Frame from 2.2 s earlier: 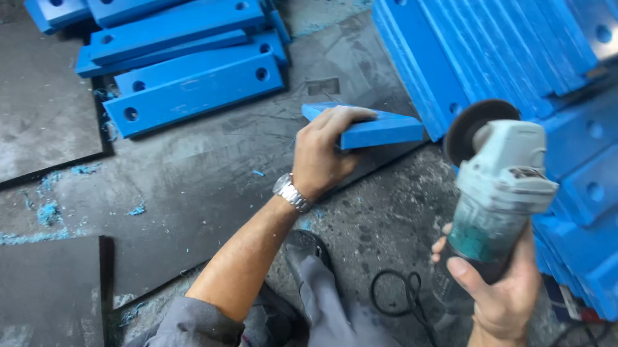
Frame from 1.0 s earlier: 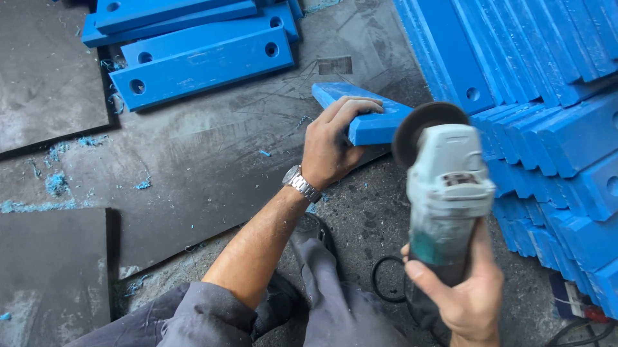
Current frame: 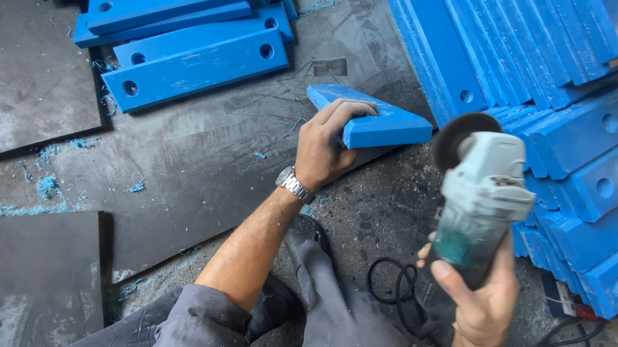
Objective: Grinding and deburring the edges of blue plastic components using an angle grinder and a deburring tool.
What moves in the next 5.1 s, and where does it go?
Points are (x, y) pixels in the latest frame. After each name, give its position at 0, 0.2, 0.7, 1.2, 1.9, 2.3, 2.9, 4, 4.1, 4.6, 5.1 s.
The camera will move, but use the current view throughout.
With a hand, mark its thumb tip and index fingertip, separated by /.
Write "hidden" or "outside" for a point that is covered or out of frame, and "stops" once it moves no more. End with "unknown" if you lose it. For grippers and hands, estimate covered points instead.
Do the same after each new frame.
angle grinder: (475, 217) (492, 234) (478, 243) (532, 251) (398, 180) (394, 168) (395, 164) (365, 172) (343, 182) (371, 170) (410, 155)
blue plastic plate with two holes: (372, 114) (378, 117) (383, 118) (399, 61) (274, 176) (281, 180) (287, 181) stops
left hand: (358, 137)/(369, 113) (375, 148)/(388, 123) (392, 159)/(407, 134) (359, 88)/(348, 67) (299, 174)/(301, 162) (269, 190)/(264, 178) (274, 191)/(270, 180) stops
right hand: (438, 265)/(481, 210) (459, 289)/(489, 226) (464, 306)/(481, 234) (517, 287)/(502, 254) (384, 206)/(396, 191) (381, 188)/(392, 175) (382, 184)/(395, 171) (358, 196)/(374, 178) (341, 208)/(357, 183) (363, 196)/(380, 180) (397, 175)/(411, 165)

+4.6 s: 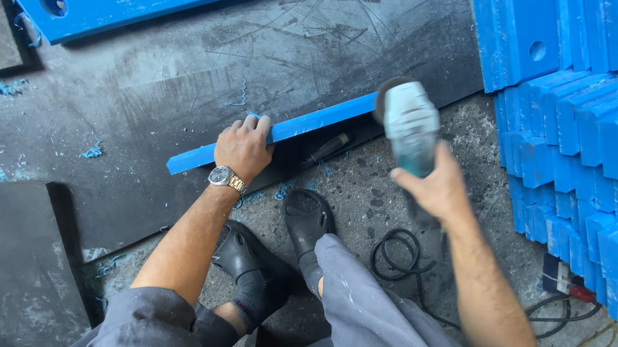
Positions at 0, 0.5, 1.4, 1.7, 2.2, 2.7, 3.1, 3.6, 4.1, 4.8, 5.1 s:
angle grinder: (412, 137) (472, 126) (366, 153) (397, 145) (330, 160) (314, 171) (348, 162) (298, 175) (267, 190) (440, 128) (363, 159)
blue plastic plate with two holes: (290, 128) (289, 129) (344, 116) (342, 117) (345, 113) (341, 114) (336, 117) (338, 118) (346, 117) (339, 118) (342, 121)
left hand: (270, 143)/(264, 129) (270, 144)/(264, 131) (248, 155)/(251, 141) (248, 156)/(252, 143) (252, 155)/(251, 138) (254, 156)/(245, 138) (249, 156)/(241, 138) (255, 157)/(245, 139) (257, 158)/(245, 139) (250, 156)/(249, 137) (250, 157)/(248, 138)
right hand: (394, 174)/(419, 152) (446, 152)/(466, 137) (352, 190)/(383, 147) (376, 181)/(404, 145) (325, 199)/(346, 152) (309, 210)/(328, 163) (333, 198)/(352, 156) (298, 220)/(311, 167) (270, 230)/(278, 176) (419, 152)/(436, 134) (364, 196)/(377, 151)

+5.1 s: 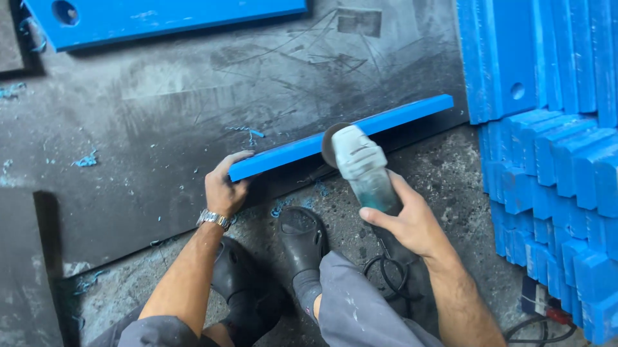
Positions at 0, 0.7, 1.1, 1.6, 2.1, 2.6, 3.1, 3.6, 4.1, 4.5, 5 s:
angle grinder: (365, 175) (502, 159) (554, 262) outside outside outside outside outside outside outside outside
blue plastic plate with two holes: (342, 138) (347, 118) (508, 168) outside outside outside outside outside outside outside (497, 337)
left hand: (251, 171)/(249, 153) (257, 161)/(246, 145) (447, 185)/(400, 138) outside outside outside outside outside outside outside (481, 343)/outside
right hand: (367, 211)/(378, 168) (487, 175)/(485, 165) (520, 296)/(523, 265) outside outside outside outside outside outside outside outside

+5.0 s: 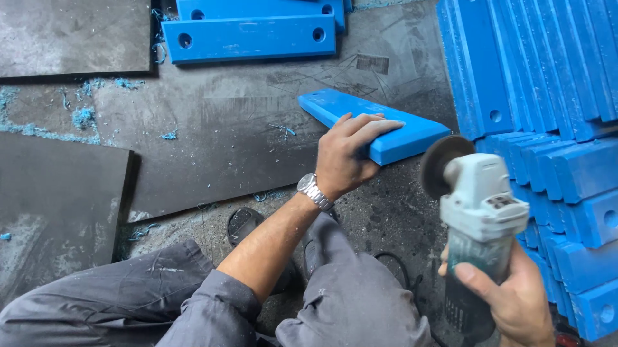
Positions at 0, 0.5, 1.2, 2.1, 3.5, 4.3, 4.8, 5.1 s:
angle grinder: (479, 234) (494, 232) (468, 232) (501, 228) (427, 218) (418, 218) (417, 224) (418, 224)
blue plastic plate with two holes: (372, 120) (373, 123) (399, 111) (382, 117) (301, 163) (306, 157) stops
left hand: (381, 152)/(397, 122) (388, 158)/(406, 129) (430, 142)/(444, 112) (384, 154)/(411, 126) (245, 182)/(233, 181) (245, 178)/(225, 168) (284, 182)/(276, 165) (302, 183)/(292, 148)
right hand: (459, 268)/(463, 233) (481, 267)/(482, 233) (441, 268)/(477, 219) (480, 257)/(484, 228) (413, 244)/(433, 223) (406, 246)/(410, 231) (402, 246)/(412, 235) (410, 243)/(435, 235)

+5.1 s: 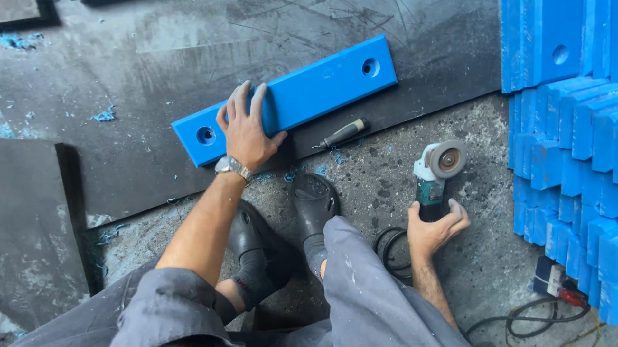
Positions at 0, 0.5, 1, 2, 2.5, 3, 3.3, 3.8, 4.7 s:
blue plastic plate with two holes: (286, 100) (263, 114) (264, 113) (273, 113) (285, 113) (344, 91) (364, 82) (361, 82) (361, 77)
deburring tool: (343, 133) (332, 140) (366, 86) (418, 73) (448, 66) (382, 100) (313, 111) (299, 102) (294, 94)
left hand: (282, 136)/(262, 85) (253, 150)/(245, 92) (298, 135)/(273, 76) (301, 136)/(281, 77) (224, 167)/(220, 102) (276, 154)/(257, 100) (290, 150)/(265, 94) (290, 147)/(265, 94) (292, 142)/(267, 90)
right hand: (417, 204)/(451, 201) (337, 149)/(336, 127) (371, 97)/(376, 83) (351, 92)/(357, 79) (439, 75)/(449, 73) (381, 104)/(387, 94) (323, 121)/(318, 106) (311, 110)/(313, 98) (302, 100)/(314, 91)

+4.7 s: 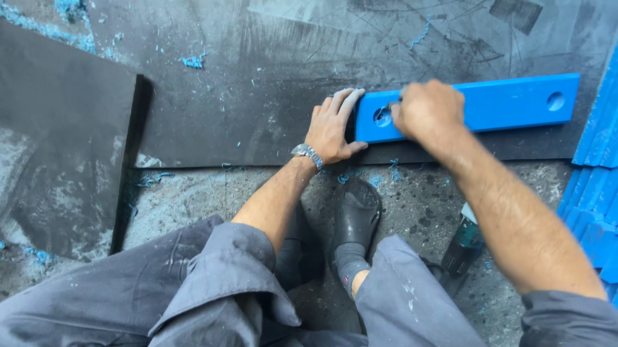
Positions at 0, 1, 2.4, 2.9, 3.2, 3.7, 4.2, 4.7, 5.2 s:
blue plastic plate with two holes: (467, 107) (469, 94) hidden hidden hidden hidden hidden hidden hidden
deburring tool: (399, 104) (430, 169) hidden outside (616, 127) (606, 140) outside (581, 261) (503, 176)
blue plastic plate with two holes: outside outside outside outside outside outside hidden outside (406, 152)
left hand: (363, 147)/(361, 88) (376, 130)/(408, 108) unknown
right hand: (393, 109)/(406, 104) (434, 165)/(430, 162) unknown

